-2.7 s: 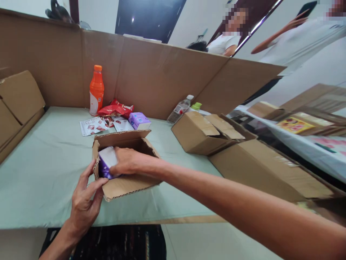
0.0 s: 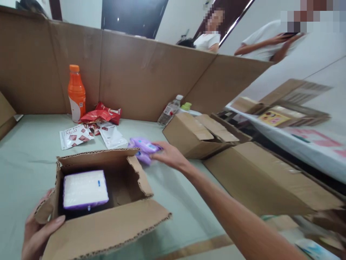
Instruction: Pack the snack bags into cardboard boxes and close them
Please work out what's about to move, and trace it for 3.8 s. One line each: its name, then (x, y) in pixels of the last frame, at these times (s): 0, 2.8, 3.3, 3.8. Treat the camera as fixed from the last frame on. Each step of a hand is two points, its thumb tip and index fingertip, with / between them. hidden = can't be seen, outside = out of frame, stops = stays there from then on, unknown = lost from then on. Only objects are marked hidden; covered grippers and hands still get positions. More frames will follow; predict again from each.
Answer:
taped cardboard box: (103, 202) (94, 226) (87, 244) (83, 235)
purple and white tissue pack: (144, 149) (231, 233) (133, 201) (120, 203)
left hand: (59, 239)/(60, 215) (40, 246)/(50, 238) (40, 254)/(53, 242) (45, 246)/(55, 237)
right hand: (149, 155)/(147, 146) (219, 219)/(164, 178) (114, 184)/(138, 202) (132, 196)/(127, 195)

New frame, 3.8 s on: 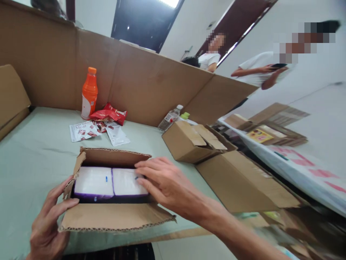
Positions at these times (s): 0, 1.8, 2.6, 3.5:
taped cardboard box: (114, 191) (137, 177) (230, 174) (212, 174)
left hand: (68, 210)/(80, 201) (110, 174)/(111, 167) (158, 195)/(165, 182) (97, 185)/(102, 175)
right hand: (143, 175)/(138, 176) (148, 196)/(142, 169) (235, 185)/(240, 177) (113, 147)/(115, 141)

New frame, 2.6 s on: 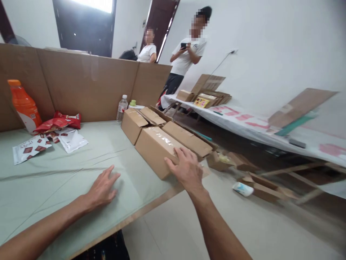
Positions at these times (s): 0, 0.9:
taped cardboard box: (161, 150) (140, 157)
white snack packet: (72, 142) (68, 147)
left hand: (116, 192)/(120, 176) (53, 207)/(58, 194)
right hand: (169, 158)/(173, 149) (71, 160)/(74, 153)

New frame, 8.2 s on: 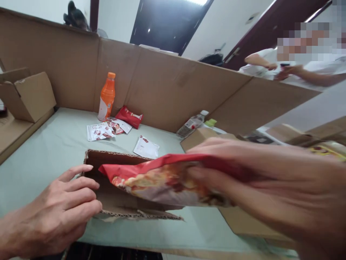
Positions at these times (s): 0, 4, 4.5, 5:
taped cardboard box: (122, 189) hidden (127, 195) (128, 203)
red snack bag with food picture: (170, 181) (125, 197) stops
red snack bag: (129, 117) (171, 168) (176, 170) hidden
right hand: (187, 164)/(180, 164) (175, 160)/(179, 169) (179, 169)/(181, 173) unknown

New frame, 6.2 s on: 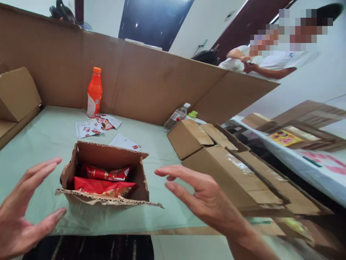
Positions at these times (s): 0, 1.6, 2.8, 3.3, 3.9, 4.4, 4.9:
taped cardboard box: (107, 177) (180, 201) (219, 171) stops
white snack packet: (124, 143) (124, 143) (120, 135) (97, 126) (100, 129) (104, 127) (107, 135)
cardboard box with notched flap: (18, 94) (18, 94) (18, 94) (18, 94) (13, 96) (67, 148) (100, 170)
left hand: (59, 201)/(59, 168) (129, 184)/(147, 175) (103, 178)/(106, 166) (108, 182)/(106, 170) (23, 90)/(11, 75) (21, 170)/(30, 175) (54, 195)/(58, 170)
right hand: (159, 182)/(147, 174) (190, 240)/(210, 213) (123, 145)/(122, 142) (104, 142)/(105, 136) (108, 144)/(107, 140) (105, 143)/(106, 138) (116, 146)/(118, 142)

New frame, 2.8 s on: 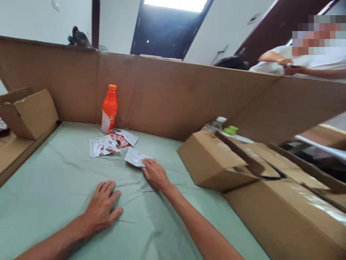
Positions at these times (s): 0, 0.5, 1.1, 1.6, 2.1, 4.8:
white snack packet: (138, 157) (111, 147) (115, 150) (120, 150) (124, 164) (124, 164)
cardboard box with notched flap: (30, 113) (30, 113) (30, 118) (77, 182) (118, 225) hidden
red and pink snack packet: (119, 140) (119, 140) (119, 140) (119, 140) (119, 140) (171, 189)
left hand: (118, 211)/(121, 194) (124, 219)/(121, 199) (40, 111)/(31, 98) (22, 214)/(32, 218) outside/(61, 232) unknown
right hand: (141, 167)/(139, 163) (118, 162)/(119, 154) (122, 164)/(122, 158) (120, 163)/(120, 157) (132, 168)/(135, 162) (171, 187)/(169, 183)

